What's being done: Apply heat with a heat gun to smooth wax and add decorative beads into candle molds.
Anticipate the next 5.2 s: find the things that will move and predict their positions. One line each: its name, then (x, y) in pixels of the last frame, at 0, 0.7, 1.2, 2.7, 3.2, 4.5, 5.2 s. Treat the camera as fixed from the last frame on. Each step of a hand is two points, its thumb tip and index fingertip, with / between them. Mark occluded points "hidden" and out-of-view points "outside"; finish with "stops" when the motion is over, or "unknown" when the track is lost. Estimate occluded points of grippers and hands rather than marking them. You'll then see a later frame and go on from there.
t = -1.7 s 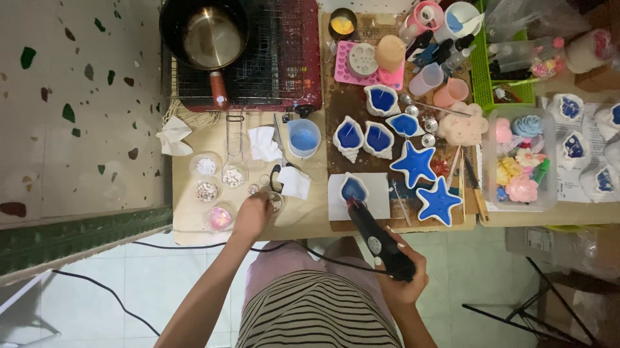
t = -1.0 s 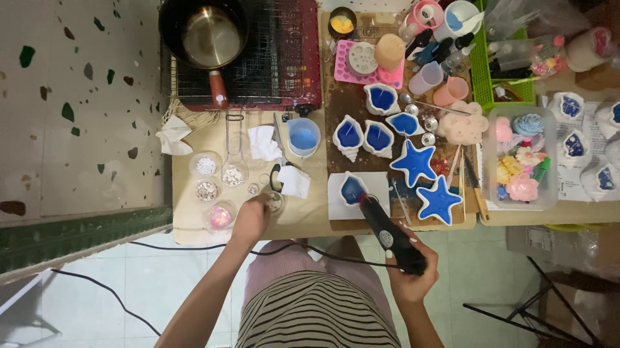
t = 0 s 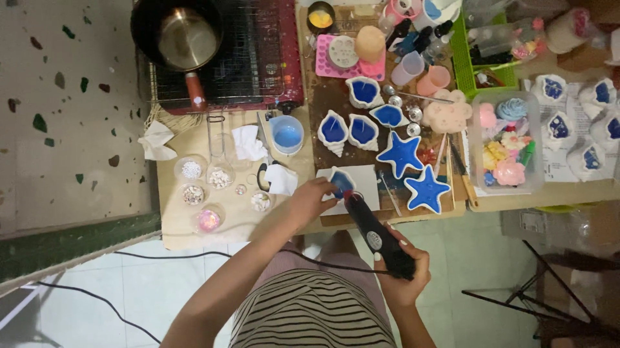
black heat gun with red nozzle: (377, 236) (380, 236) (376, 229) (372, 222) (371, 226) (372, 228) (370, 220)
left hand: (335, 202)/(337, 191) (340, 185)/(340, 182) (340, 179)/(339, 176) (336, 175)/(335, 174) stops
right hand: (376, 250)/(401, 245) (377, 252)/(402, 245) (372, 246)/(399, 238) (369, 238)/(393, 229) (368, 243)/(391, 234) (368, 244)/(392, 236) (366, 238)/(391, 228)

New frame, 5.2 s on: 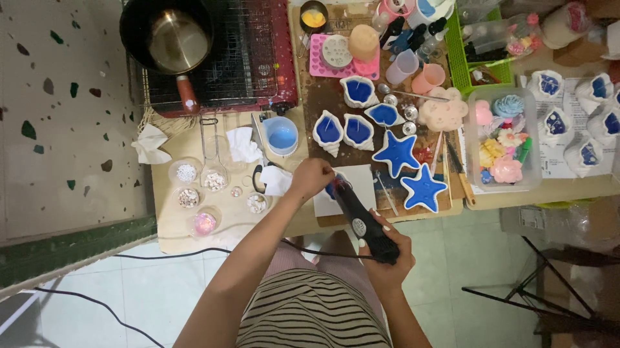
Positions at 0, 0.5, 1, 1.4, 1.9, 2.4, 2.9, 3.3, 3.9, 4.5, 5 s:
black heat gun with red nozzle: (363, 221) (366, 226) (364, 223) (355, 229) (345, 228) (347, 219) (349, 217) (348, 216) (353, 236) (366, 237) (367, 234)
left hand: (332, 174)/(329, 173) (330, 172)/(328, 170) (294, 222)/(293, 217) (276, 237)/(275, 233) (260, 235)/(257, 232) (254, 220)/(252, 216) (254, 217)/(252, 214) (255, 216)/(253, 214) (259, 222)/(257, 219) (269, 227)/(266, 225) (268, 228)/(266, 225)
right hand: (360, 239)/(385, 229) (362, 242)/(386, 233) (362, 239)/(386, 231) (355, 245)/(376, 235) (343, 244)/(364, 232) (346, 235)/(367, 223) (349, 231)/(369, 220) (348, 234)/(369, 223) (351, 255)/(374, 244) (366, 254)/(387, 244) (366, 250)/(387, 241)

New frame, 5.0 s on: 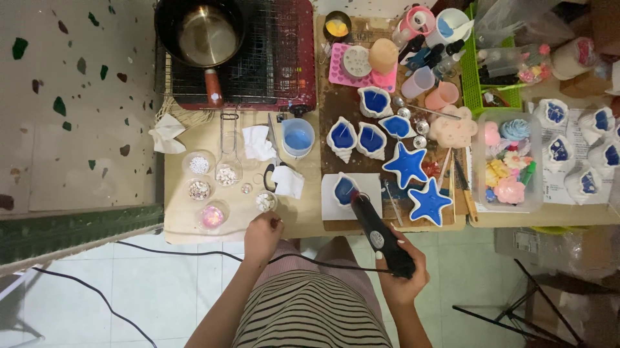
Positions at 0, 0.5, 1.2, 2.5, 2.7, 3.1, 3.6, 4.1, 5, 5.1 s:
black heat gun with red nozzle: (381, 235) (377, 227) (375, 243) (375, 236) (377, 240) (378, 240) (379, 234) (369, 241) (165, 207) (171, 204)
left hand: (280, 223)/(277, 220) (279, 222)/(277, 219) (279, 223)/(276, 220) (277, 224)/(273, 220) (276, 224)/(274, 219) (291, 228)/(290, 223) (304, 233)/(303, 228) (323, 232)/(337, 243) (188, 217)/(158, 220) (192, 214)/(163, 214)
right hand: (379, 250)/(401, 242) (374, 245)/(396, 234) (374, 259)/(395, 250) (373, 252)/(394, 242) (375, 257)/(397, 246) (375, 256)/(398, 247) (378, 251)/(399, 241) (374, 265)/(391, 252) (263, 207)/(259, 201) (263, 208)/(261, 203)

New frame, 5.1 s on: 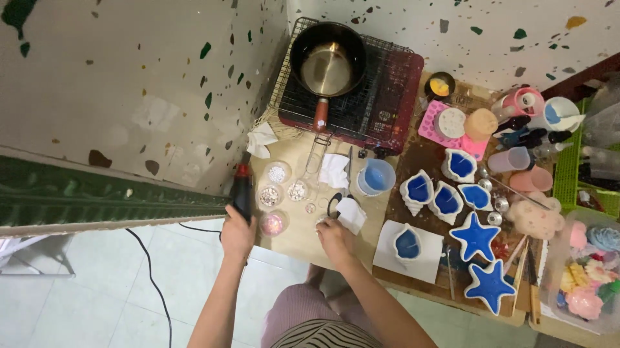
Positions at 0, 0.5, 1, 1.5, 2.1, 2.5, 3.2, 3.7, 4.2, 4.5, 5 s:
small white shell bead: (319, 225) (386, 270) (410, 256) stops
left hand: (254, 217)/(231, 208) (258, 212)/(235, 200) (252, 211)/(231, 202) (254, 210)/(233, 200) (275, 181)/(274, 182) (267, 175)/(265, 177) (392, 245)/(393, 239) (404, 234)/(407, 229) (395, 243)/(400, 227) (403, 257)/(408, 236) (398, 256)/(400, 233)
right hand: (318, 233)/(317, 228) (387, 274)/(388, 272) (407, 262)/(419, 253) (415, 266)/(416, 258) (433, 291)/(437, 279) (444, 306)/(450, 293) (442, 315)/(450, 300) (443, 323)/(451, 309) (441, 319)/(450, 307) (439, 320)/(448, 308) (436, 318)/(444, 307)

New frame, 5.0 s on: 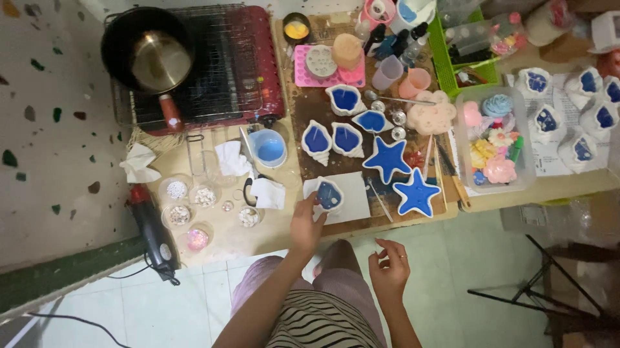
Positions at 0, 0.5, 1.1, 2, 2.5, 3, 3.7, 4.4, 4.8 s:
left hand: (324, 214)/(316, 192) (197, 254)/(194, 253) (205, 204)/(201, 195) (207, 203)/(204, 200) (206, 207)/(202, 211) (215, 225)/(216, 226) (259, 233)/(259, 230) (248, 247)/(250, 246) (264, 246)/(265, 244)
right hand: (374, 254)/(376, 241) (273, 235)/(269, 229) (270, 237)/(265, 228) (294, 243)/(291, 233) (299, 248)/(296, 237) (264, 238)/(260, 225) (347, 209)/(346, 201) (332, 193)/(325, 187) (330, 192)/(331, 185)

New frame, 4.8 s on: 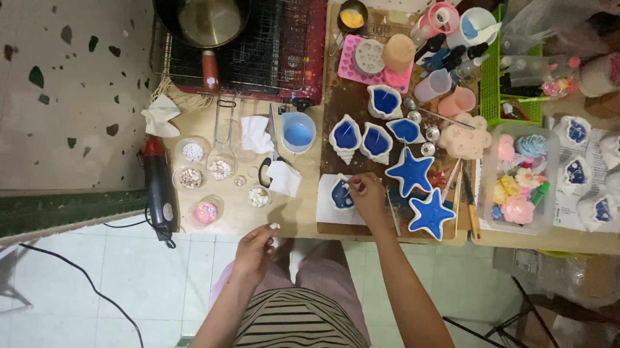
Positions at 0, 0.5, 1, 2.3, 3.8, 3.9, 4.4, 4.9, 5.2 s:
left hand: (274, 228)/(274, 227) (314, 234)/(316, 233) (309, 231)/(310, 226) (294, 237)/(295, 231) (226, 231)/(227, 233) (214, 223)/(213, 223) (195, 218)/(196, 218) (206, 221)/(179, 207) (218, 220)/(194, 204)
right hand: (349, 188)/(352, 182) (327, 240)/(327, 229) (343, 217)/(343, 209) (344, 223)/(344, 210) (348, 207)/(353, 204) (352, 207)/(357, 203) (362, 231)/(366, 224) (301, 232)/(300, 221) (206, 191)/(191, 184)

